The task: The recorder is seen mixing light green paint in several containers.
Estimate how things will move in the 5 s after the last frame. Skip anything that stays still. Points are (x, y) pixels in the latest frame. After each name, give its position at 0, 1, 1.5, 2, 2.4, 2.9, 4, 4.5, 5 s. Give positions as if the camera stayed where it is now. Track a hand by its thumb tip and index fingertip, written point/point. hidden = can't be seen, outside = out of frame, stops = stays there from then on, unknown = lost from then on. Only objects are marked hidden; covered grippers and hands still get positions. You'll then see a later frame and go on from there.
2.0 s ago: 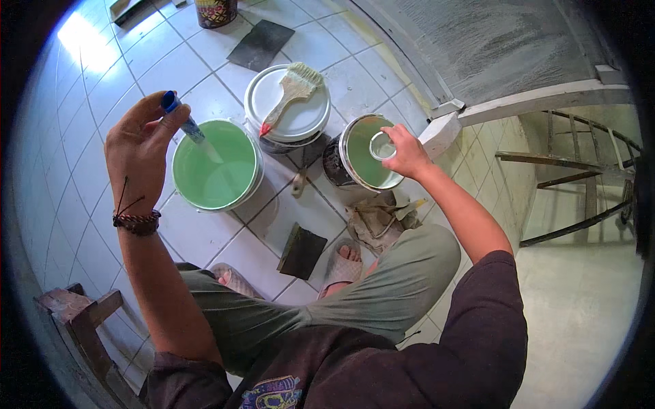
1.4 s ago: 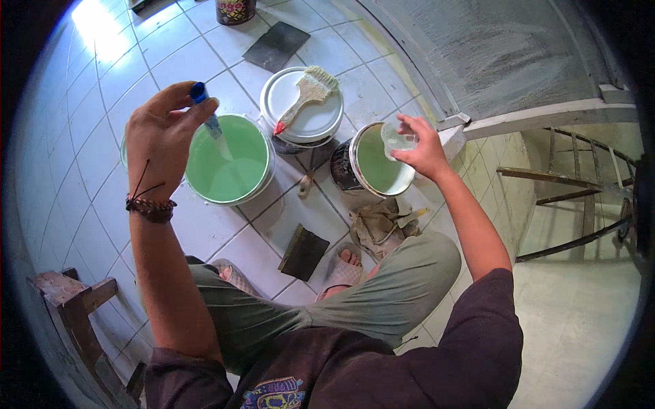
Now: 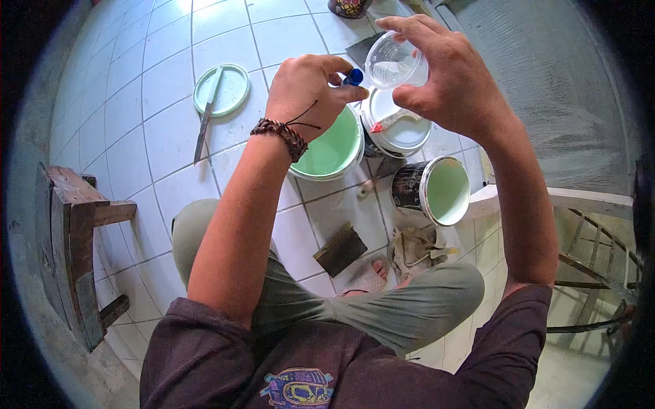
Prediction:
blue paint-coated stirring pipe: (352, 79) (352, 77) (349, 78) (331, 100) (329, 97) (326, 97) (345, 88) (354, 90) (354, 88)
clear plastic cup: (395, 62) (396, 58) (387, 58) (457, 157) (450, 183) hidden (458, 140) (401, 73) (385, 70)
left hand: (363, 94)/(348, 74) (363, 92)/(348, 71) (360, 92)/(345, 72) (352, 87)/(337, 66) (349, 79)/(332, 61) (328, 77)/(319, 61) (352, 97)/(343, 79) (362, 104)/(349, 83) (358, 102)/(347, 81)
right hand: (401, 87)/(383, 22) (410, 79)/(392, 18) (413, 75)/(385, 20) (458, 170)/(460, 134) (448, 193)/(450, 167) (424, 199)/(426, 186) (454, 158)/(466, 114) (416, 92)/(397, 36) (401, 84)/(374, 33)

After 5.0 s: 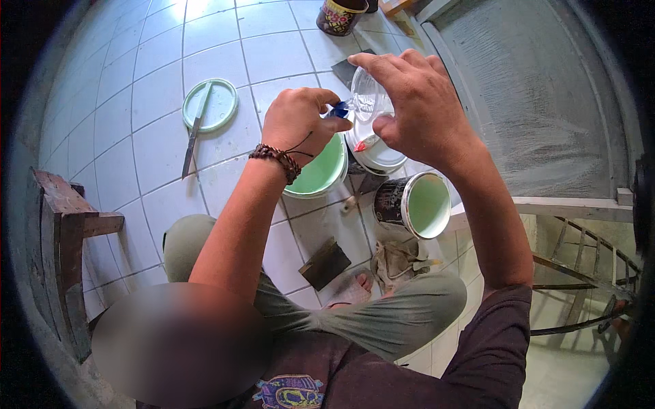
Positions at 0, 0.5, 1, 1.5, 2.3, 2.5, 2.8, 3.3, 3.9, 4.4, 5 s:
blue paint-coated stirring pipe: (339, 110) (339, 108) (333, 102) (328, 116) (319, 133) (314, 148) (326, 135) (314, 146) (327, 139) (309, 145) (319, 142)
clear plastic cup: (369, 95) (391, 91) (358, 224) hidden hidden hidden hidden hidden hidden hidden hidden
left hand: (343, 125)/(333, 104) (345, 122)/(333, 102) (342, 116)/(327, 90) (329, 124)/(323, 108) (267, 70)/(246, 58) (267, 69)/(246, 60) (271, 67)/(251, 61) (277, 72)/(254, 63) (283, 71)/(260, 64) (289, 75)/(264, 67) (286, 78)/(263, 71)
right hand: (383, 108)/(360, 60) (410, 102)/(384, 52) (361, 238)/(357, 208) (329, 159)/(347, 146) (308, 139)/(312, 138) (305, 155)/(310, 151) (310, 142)/(314, 139) (304, 155)/(305, 152) (313, 140)/(315, 140) (302, 152)/(303, 153) (310, 145)/(312, 146)

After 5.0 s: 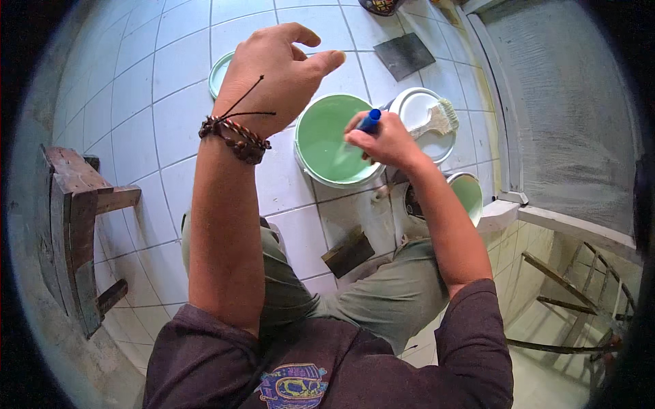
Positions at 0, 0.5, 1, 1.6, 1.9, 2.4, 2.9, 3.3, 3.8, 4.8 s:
blue paint-coated stirring pipe: (362, 128) (366, 113) (361, 127) (370, 128) (378, 120) (354, 130) (371, 128) (369, 128) (348, 133) (485, 162)
left hand: (341, 57)/(309, 45) (345, 59)/(314, 44) (339, 59)/(308, 46) (341, 60)/(309, 47) (342, 63)/(311, 50) (343, 66)/(311, 53) (343, 69)/(313, 54) (336, 70)/(309, 57) (336, 68)/(308, 55) (348, 63)/(315, 47)
right hand: (352, 131)/(354, 132) (351, 125)/(352, 119) (349, 134)/(351, 134) (352, 131)/(354, 130) (356, 128)/(357, 126) (346, 137)/(344, 138) (355, 129)/(355, 129) (354, 132)/(355, 130) (341, 140)/(340, 140) (528, 198)/(522, 173)

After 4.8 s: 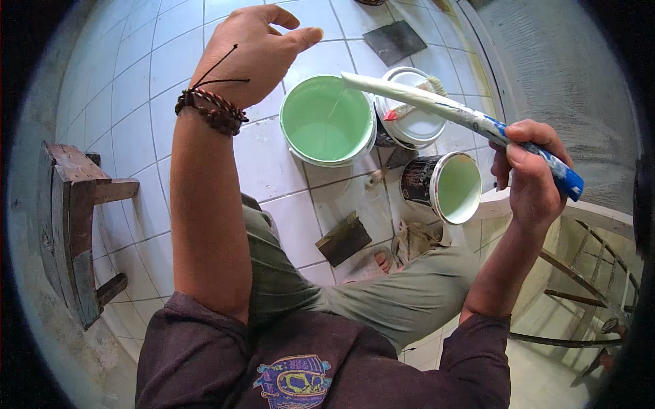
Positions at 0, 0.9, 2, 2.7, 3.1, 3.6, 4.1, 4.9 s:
blue paint-coated stirring pipe: (466, 117) (480, 123) (362, 110) (450, 89) (459, 90) (455, 90) stops
left hand: (317, 34)/(290, 28) (318, 33)/(287, 23) (308, 31)/(280, 25) (308, 26)/(283, 22) (312, 29)/(286, 23) (311, 28)/(283, 22) (310, 27)/(285, 21) (300, 29)/(276, 23)
right hand: (518, 151)/(509, 127) (532, 167)/(525, 135) (366, 106)/(361, 106) (524, 115)/(510, 94) (534, 121)/(521, 100) (529, 116)/(517, 96) (527, 115)/(515, 96) (518, 112)/(504, 93)

